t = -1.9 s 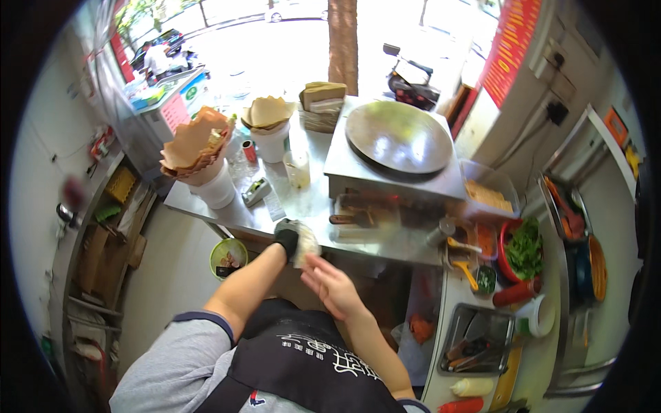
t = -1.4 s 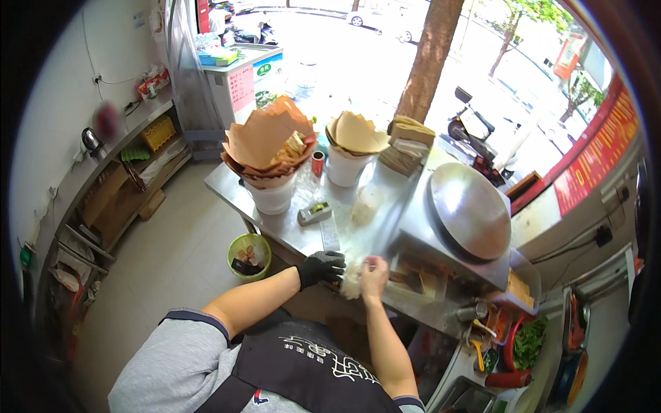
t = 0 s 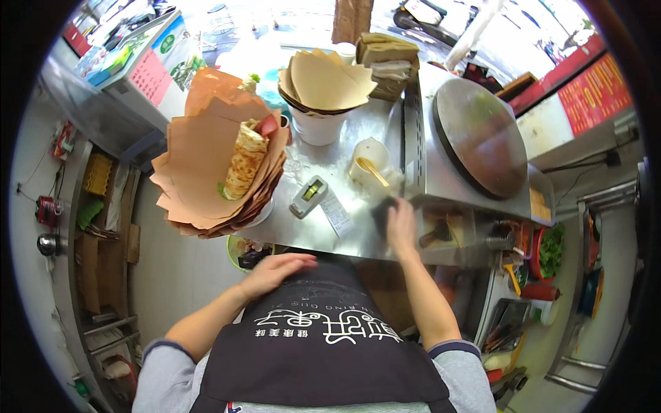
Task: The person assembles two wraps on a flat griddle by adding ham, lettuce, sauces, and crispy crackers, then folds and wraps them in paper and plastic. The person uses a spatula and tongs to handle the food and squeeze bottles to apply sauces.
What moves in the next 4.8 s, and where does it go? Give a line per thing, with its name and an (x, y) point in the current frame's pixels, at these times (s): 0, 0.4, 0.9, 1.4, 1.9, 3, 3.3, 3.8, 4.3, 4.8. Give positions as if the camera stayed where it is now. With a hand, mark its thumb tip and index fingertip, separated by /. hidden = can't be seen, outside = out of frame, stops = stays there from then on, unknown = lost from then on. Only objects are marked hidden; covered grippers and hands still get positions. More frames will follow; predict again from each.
ham wrap in brown paper: (246, 158) (246, 158) (246, 158) (246, 158) (246, 158) (232, 163) (237, 167) (192, 106) (239, 131) (319, 282)
left hand: (297, 262)/(307, 256) (282, 299)/(290, 296) (269, 298)/(268, 325) (284, 298)/(291, 290) (158, 156)/(153, 136) (221, 171)/(227, 157) (216, 177)/(226, 167) (137, 179)/(112, 115) (194, 148)/(202, 115) (243, 248)/(293, 226)
right hand: (390, 211)/(395, 202) (375, 310)/(363, 295) (386, 319)/(380, 335) (376, 296)/(362, 287) (271, 202)/(257, 175) (215, 160)/(213, 136) (247, 154)/(234, 149) (232, 69)/(234, 74) (272, 104)/(292, 100) (467, 301)/(428, 248)

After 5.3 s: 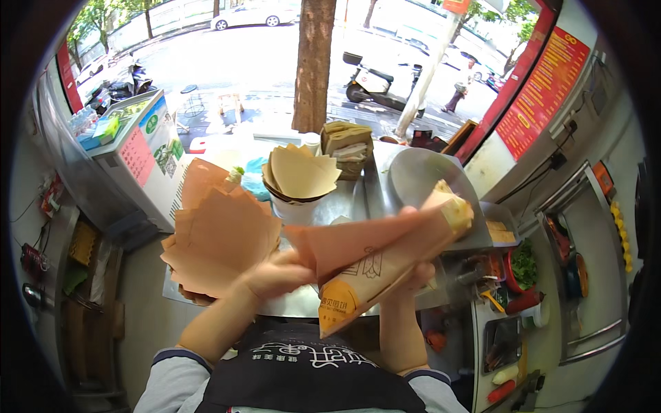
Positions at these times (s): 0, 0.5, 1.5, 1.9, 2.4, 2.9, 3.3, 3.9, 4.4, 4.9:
ham wrap in brown paper: (380, 253) (371, 225) (304, 291) (162, 264) (162, 246) (203, 253) (265, 247) (176, 282) (156, 303) (133, 288)
white bucket of brown paper wrappers: (222, 246) (222, 246) (222, 246) (236, 248) (249, 259) (257, 257) (297, 232) (294, 209) stops
blue plastic bowl: (254, 178) (254, 178) (254, 178) (254, 178) (254, 178) (254, 178) (254, 178) (254, 178) (299, 165) (189, 206)
clear plastic carrier bag: hidden hidden hidden hidden hidden hidden hidden hidden (305, 151) (211, 174)
left hand: (301, 253)/(335, 240) (365, 286)/(343, 213) (281, 327)/(271, 272) (150, 286)/(137, 249) (153, 260)/(144, 238) (197, 274)/(198, 256) (248, 263)/(247, 239) (174, 293)/(171, 275) (157, 308)/(155, 299) (142, 297)/(135, 279)
right hand: (428, 273)/(409, 217) (370, 239)/(365, 209) (311, 318)/(301, 221) (290, 257)/(310, 247) (293, 289)/(294, 286) (291, 287)/(287, 285) (326, 264)/(312, 257) (252, 197)/(263, 201) (296, 182)/(300, 187) (217, 222)/(224, 209)

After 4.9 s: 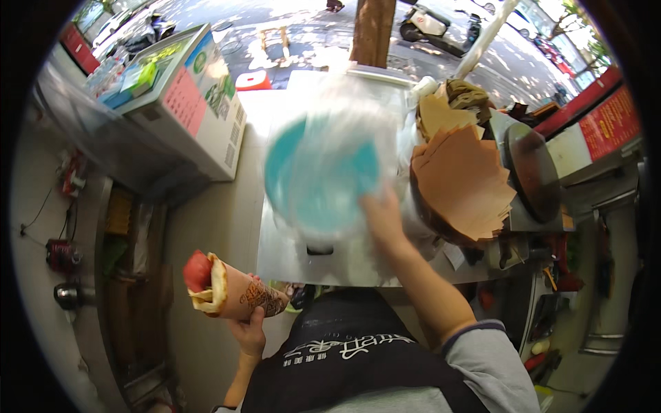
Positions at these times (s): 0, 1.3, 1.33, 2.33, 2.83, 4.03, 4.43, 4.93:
ham wrap in brown paper: (232, 291) (351, 254) (353, 256) (284, 241) (324, 268) (291, 344) (284, 326) (287, 312)
blue plastic bowl: (322, 176) (374, 251) stops
clear plastic carrier bag: (346, 129) (353, 258) (355, 261) (296, 277) (323, 300) (285, 351) (278, 336) (282, 325)
left hand: (260, 307)/(240, 283) (353, 273)/(355, 262) (351, 272)/(354, 261) (284, 248)/(294, 221) (322, 280)/(324, 249) (276, 372)/(292, 339) (274, 355)/(289, 321) (279, 340)/(295, 311)
right hand: (362, 195)/(365, 177) (349, 330)/(341, 329) (349, 340)/(339, 340) (361, 365)/(354, 361) (385, 260)/(381, 231) (394, 242)/(389, 239) (378, 242)/(383, 236) (354, 256)/(358, 249)

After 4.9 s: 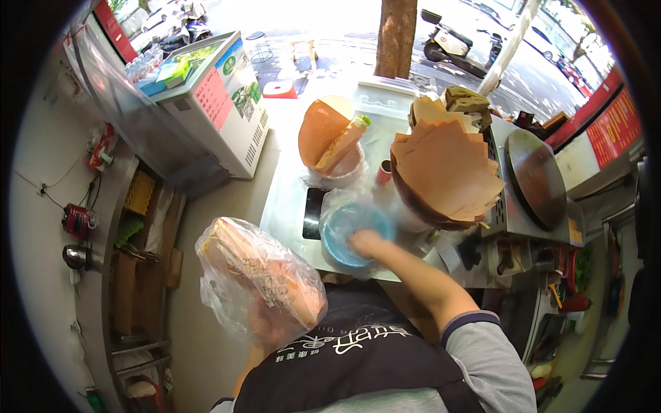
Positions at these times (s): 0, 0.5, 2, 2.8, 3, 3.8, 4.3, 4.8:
ham wrap in brown paper: (265, 271) (278, 259) (302, 222) (259, 216) (234, 217) (222, 231) (285, 248) (330, 214)
clear plastic carrier bag: (259, 282) (276, 271) (294, 224) (245, 247) (228, 244) (236, 255) (292, 266) (336, 232)
crumpled clear plastic bag: (351, 217) (361, 208) (438, 157) stops
left hand: (252, 295)/(273, 272) (273, 280)/(281, 259) (344, 256)/(333, 237) (256, 223)/(254, 210) (233, 225)/(239, 207) (216, 230)/(227, 212) (287, 241)/(296, 234) (332, 219)/(332, 218)
right hand: (349, 247)/(353, 243) (375, 251)/(374, 245) (292, 278)/(276, 254) (295, 366)/(274, 367) (311, 255)/(317, 229) (313, 348)/(309, 347) (335, 320)/(333, 321) (372, 292)/(371, 289)

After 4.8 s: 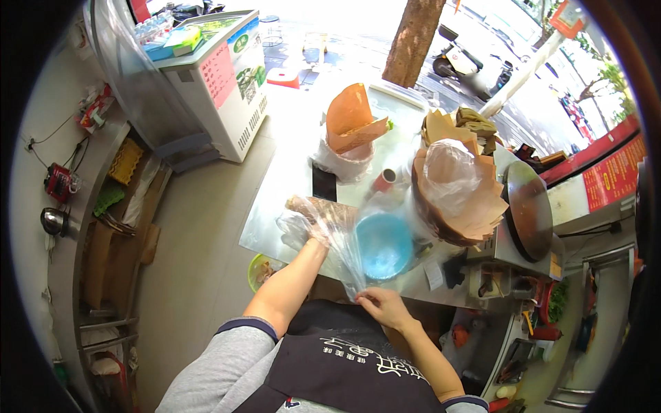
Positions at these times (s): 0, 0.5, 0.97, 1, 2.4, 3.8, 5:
lettuce wrap in brown paper: (354, 124) (354, 124) (402, 138) (401, 139) (352, 124) (475, 161) (385, 326)
left hand: (323, 219)/(324, 217) (318, 240)/(321, 236) (396, 147)/(395, 124) (396, 147)/(394, 126) (320, 128)/(324, 125) (422, 215)/(427, 169) (343, 309)/(355, 299)
right hand: (361, 300)/(359, 297) (342, 291)/(347, 289) (352, 206)/(361, 196) (358, 196)/(367, 187) (371, 122)/(374, 120) (521, 206)/(516, 173) (418, 326)/(404, 316)

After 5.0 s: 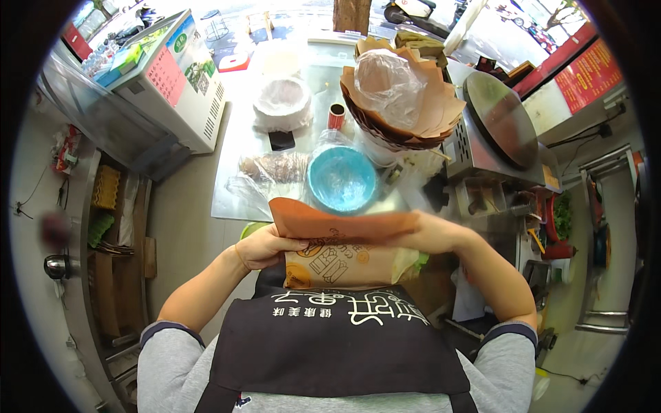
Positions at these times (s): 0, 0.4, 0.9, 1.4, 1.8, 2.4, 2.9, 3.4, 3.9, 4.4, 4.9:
ham wrap in brown paper: (274, 166) (274, 166) (274, 166) (274, 166) (274, 166) (274, 166) (274, 166) (284, 177) (275, 182) (264, 179) (255, 200)
lettuce wrap in brown paper: (349, 251) (367, 260) (414, 199) (298, 202) (257, 227) (283, 220) (273, 183) (273, 184) (279, 163) (261, 156) (257, 190)
clear plastic carrier bag: (266, 181) (266, 181) (266, 181) (266, 181) (274, 183) (268, 184) (277, 185) (275, 182) (271, 174) (261, 168) (260, 194)
left hand: (304, 245)/(317, 232) (314, 240)/(303, 245) (307, 226)/(348, 204) (291, 207)/(289, 189) (237, 225)/(240, 212) (270, 205)/(277, 200) (259, 170)/(259, 164) (281, 171)/(271, 158) (219, 122)/(218, 127) (207, 156)/(205, 149) (279, 174)/(285, 149)
right hand: (389, 245)/(371, 237) (425, 225)/(390, 200) (399, 246)/(387, 179) (303, 220)/(311, 175) (289, 229)/(289, 186) (310, 219)/(307, 207) (303, 233)/(301, 232) (301, 211)/(297, 210) (311, 181)/(315, 171) (309, 130)/(308, 125) (255, 167)/(245, 162)

